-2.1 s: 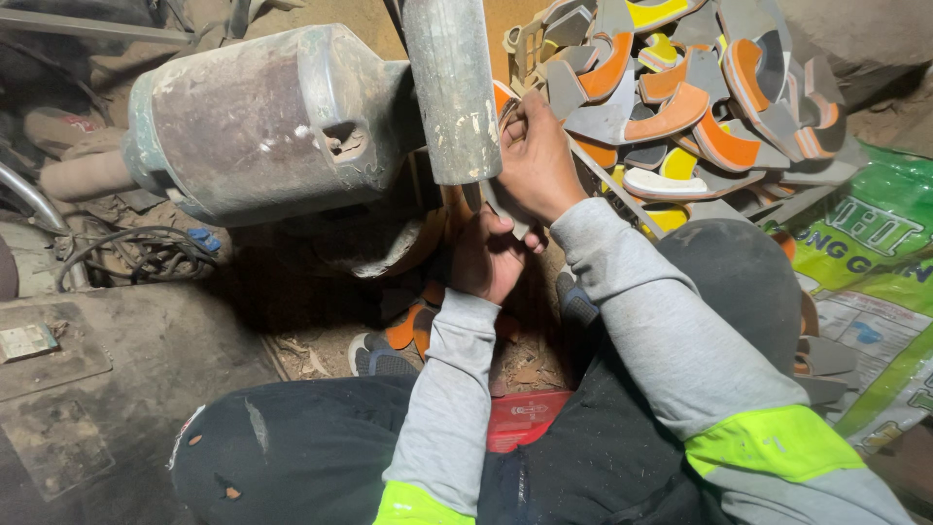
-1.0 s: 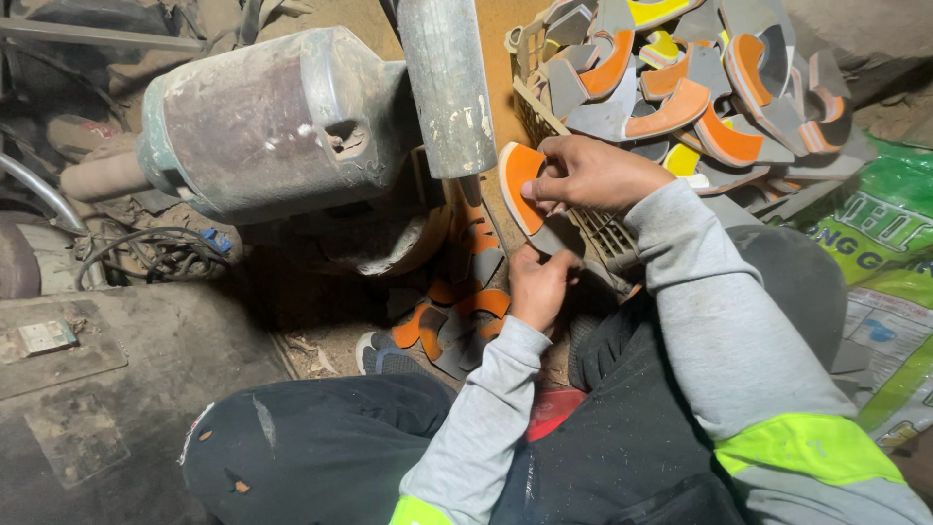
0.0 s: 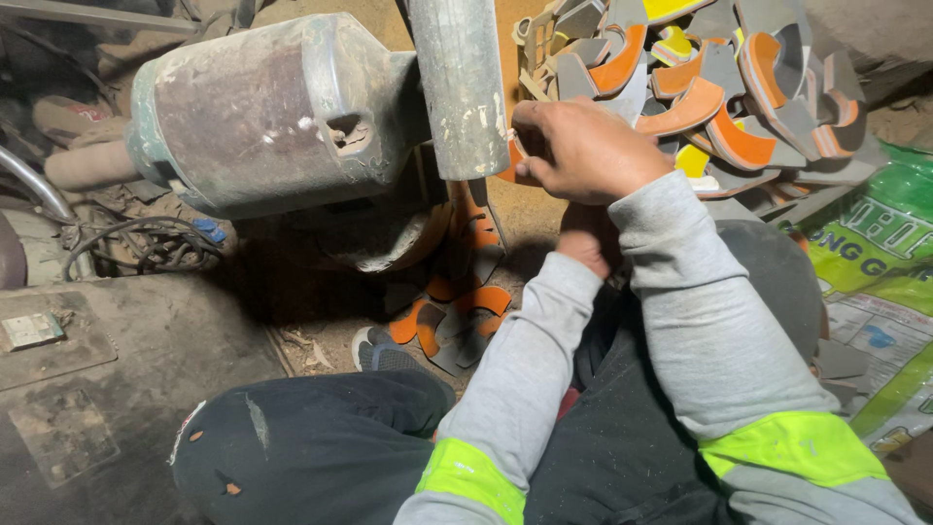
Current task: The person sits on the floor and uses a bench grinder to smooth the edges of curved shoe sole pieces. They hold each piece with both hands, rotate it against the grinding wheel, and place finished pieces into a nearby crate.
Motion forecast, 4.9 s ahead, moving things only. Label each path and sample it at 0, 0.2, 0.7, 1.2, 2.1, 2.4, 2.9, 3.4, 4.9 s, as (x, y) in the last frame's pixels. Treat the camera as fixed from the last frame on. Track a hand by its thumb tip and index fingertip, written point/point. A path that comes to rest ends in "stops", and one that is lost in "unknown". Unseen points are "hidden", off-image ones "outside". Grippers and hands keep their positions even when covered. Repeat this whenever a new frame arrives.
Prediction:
curved orange and grey sole piece: (513, 166) (514, 170) (502, 183) (503, 171) (529, 207) (528, 190) (519, 181) (518, 167) (516, 147)
left hand: (607, 165)/(638, 148) (595, 208)/(605, 187) (523, 217)/(519, 225) (514, 194)/(515, 193) (550, 242)/(543, 233) (605, 207)/(596, 194) (628, 163)/(630, 152) (592, 178)/(601, 161) (568, 219)/(572, 235)
right hand: (521, 164)/(516, 120) (519, 161)/(531, 129) (498, 127)/(523, 118) (482, 98)/(521, 87) (536, 190)/(523, 152) (531, 208)/(509, 158) (542, 194)/(499, 142) (519, 189)/(509, 136) (515, 156)/(505, 102)

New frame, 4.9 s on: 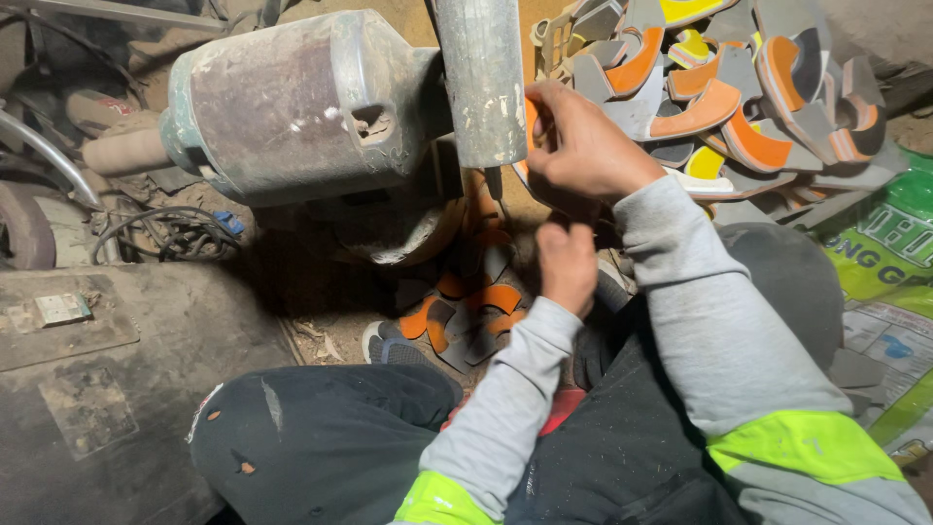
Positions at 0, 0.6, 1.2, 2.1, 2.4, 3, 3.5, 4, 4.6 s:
curved orange and grey sole piece: (531, 146) (543, 202) (520, 181) (559, 232) (558, 228) (552, 188) (553, 208) (557, 211) (564, 209)
left hand: (580, 219)/(584, 235) (591, 237)/(594, 249) (542, 192)/(549, 201) (628, 254)/(623, 252) (603, 245)/(594, 241) (602, 221)/(582, 202) (573, 246)/(558, 225) (565, 245)/(528, 231) (565, 252)/(542, 232)
right hand: (529, 155)/(522, 101) (543, 170)/(549, 130) (522, 113)/(549, 83) (561, 227)/(544, 193) (568, 232)/(551, 207) (561, 204)/(569, 167) (563, 179)/(554, 163) (575, 166)/(540, 139) (569, 167)/(551, 145)

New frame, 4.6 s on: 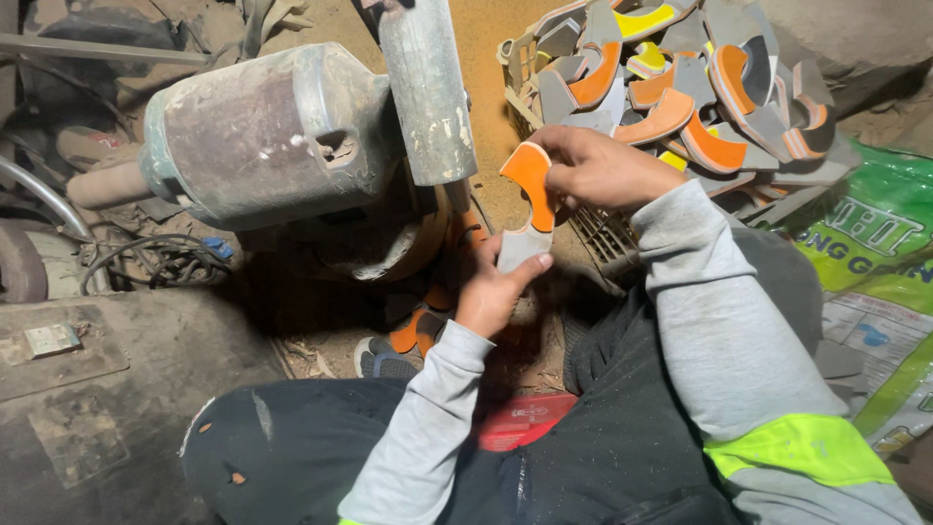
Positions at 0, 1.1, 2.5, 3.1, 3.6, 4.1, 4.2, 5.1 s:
curved orange and grey sole piece: (539, 219) (481, 202) (472, 229) (465, 251) (484, 210) (484, 209) (485, 210) (466, 243)
left hand: (544, 261)/(522, 242) (478, 236)/(469, 229) (431, 259)/(433, 257) (430, 268)/(434, 269) (474, 248)/(467, 236) (481, 240)/(469, 231) (476, 241)/(469, 229) (432, 263)/(437, 261)
right hand: (539, 179)/(522, 158) (495, 182)/(501, 122) (487, 203)/(498, 157) (485, 230)/(499, 194) (498, 198)/(508, 141) (493, 184)/(498, 128) (492, 186)/(499, 131) (485, 227)/(506, 195)

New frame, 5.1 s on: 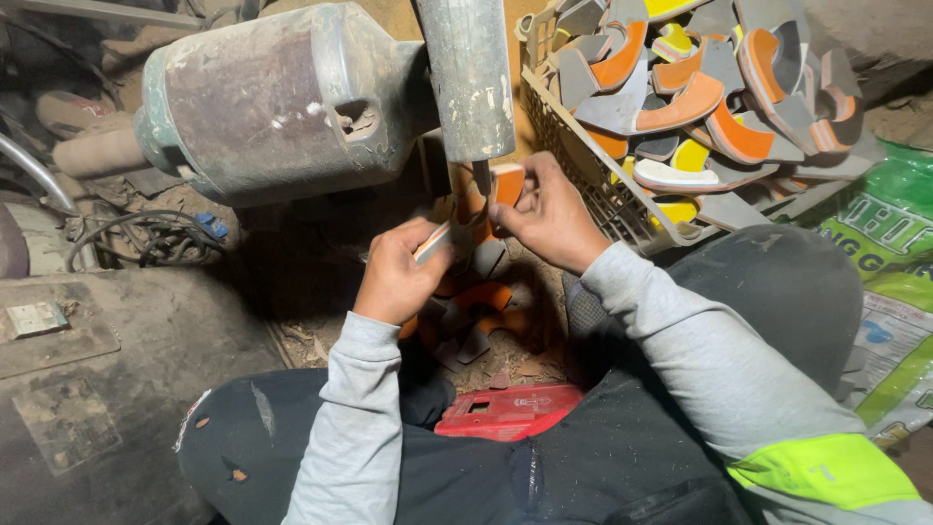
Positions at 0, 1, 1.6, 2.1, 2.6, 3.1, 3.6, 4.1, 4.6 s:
curved orange and grey sole piece: (475, 227) (496, 200) (480, 215) (465, 233) (492, 203) (462, 238) (500, 205) (498, 204) (484, 216)
left hand: (441, 247)/(446, 245) (457, 214)/(463, 205) (445, 221)/(445, 212) (431, 245)/(427, 231) (454, 216)/(458, 203) (426, 235)/(431, 227) (462, 221)/(471, 208) (457, 215)/(465, 201) (444, 223)/(451, 215)
right hand: (495, 211)/(518, 178) (526, 148)/(526, 142) (513, 168)/(507, 157) (511, 218)/(509, 212) (524, 145)/(524, 134) (509, 204)/(512, 200) (530, 144)/(538, 157) (525, 136)/(534, 146) (511, 158)/(525, 169)

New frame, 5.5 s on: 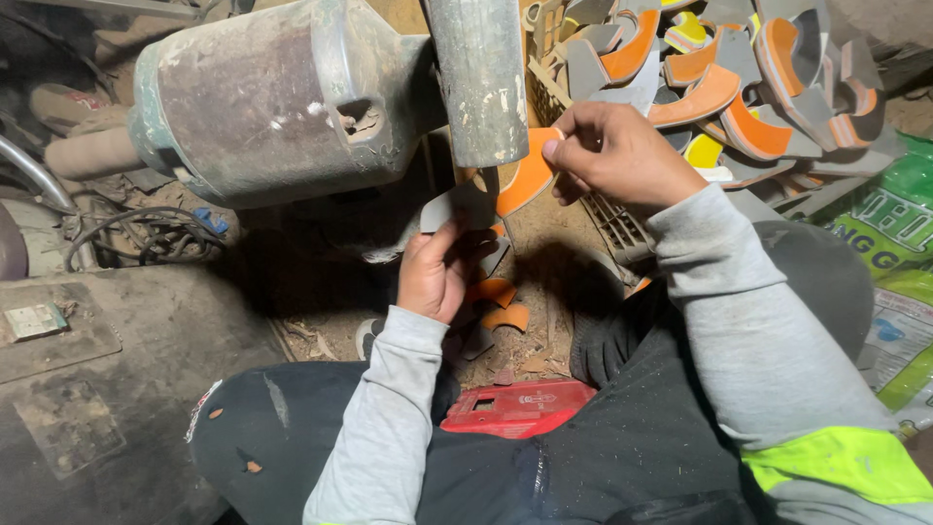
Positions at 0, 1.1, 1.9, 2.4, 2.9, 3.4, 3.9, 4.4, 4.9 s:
curved orange and grey sole piece: (497, 204) (484, 216) (456, 244) (505, 202) (502, 199) (496, 208) (476, 226) (468, 226) (483, 211)
left hand: (454, 222)/(465, 206) (441, 221)/(456, 207) (416, 236)/(430, 223) (463, 223)/(484, 206) (465, 221)/(492, 207) (455, 228)/(476, 215) (441, 240)/(459, 227) (451, 234)/(452, 218) (452, 224)/(469, 216)
right hand: (547, 145)/(553, 158) (526, 160)/(539, 164) (519, 224)/(531, 225) (545, 140)/(554, 137) (537, 127)/(551, 125) (527, 139)/(547, 141) (519, 170)/(538, 169) (531, 198)/(537, 192) (527, 157)/(540, 154)

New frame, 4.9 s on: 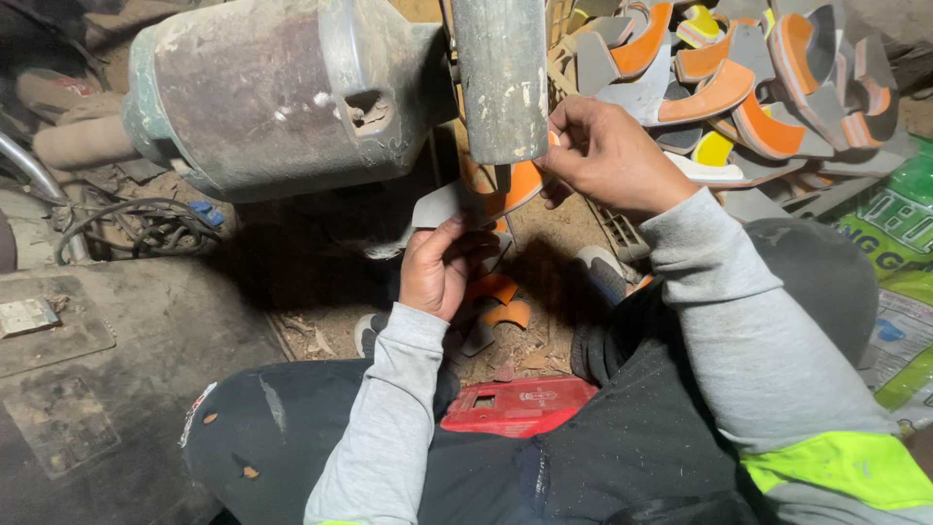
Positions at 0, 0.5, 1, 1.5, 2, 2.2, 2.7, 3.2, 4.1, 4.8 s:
curved orange and grey sole piece: (487, 207) (473, 222) (481, 220) (507, 195) (489, 207) (478, 220) (475, 224) (504, 193) (483, 206) (490, 210)
left hand: (455, 219)/(472, 211) (444, 231)/(457, 224) (458, 238)/(460, 218) (480, 218)/(493, 200) (454, 226)/(472, 221) (448, 231)/(464, 227) (458, 250)/(459, 224) (484, 217)/(495, 204) (456, 219)/(460, 228) (468, 225)/(480, 214)
right hand: (534, 152)/(547, 149) (525, 180)/(542, 178) (544, 194)/(548, 181) (545, 122)/(554, 119) (532, 159)/(544, 148) (528, 171)/(538, 167) (543, 225)/(549, 200) (556, 144)/(562, 123) (536, 170)/(542, 145) (557, 171)/(558, 175)

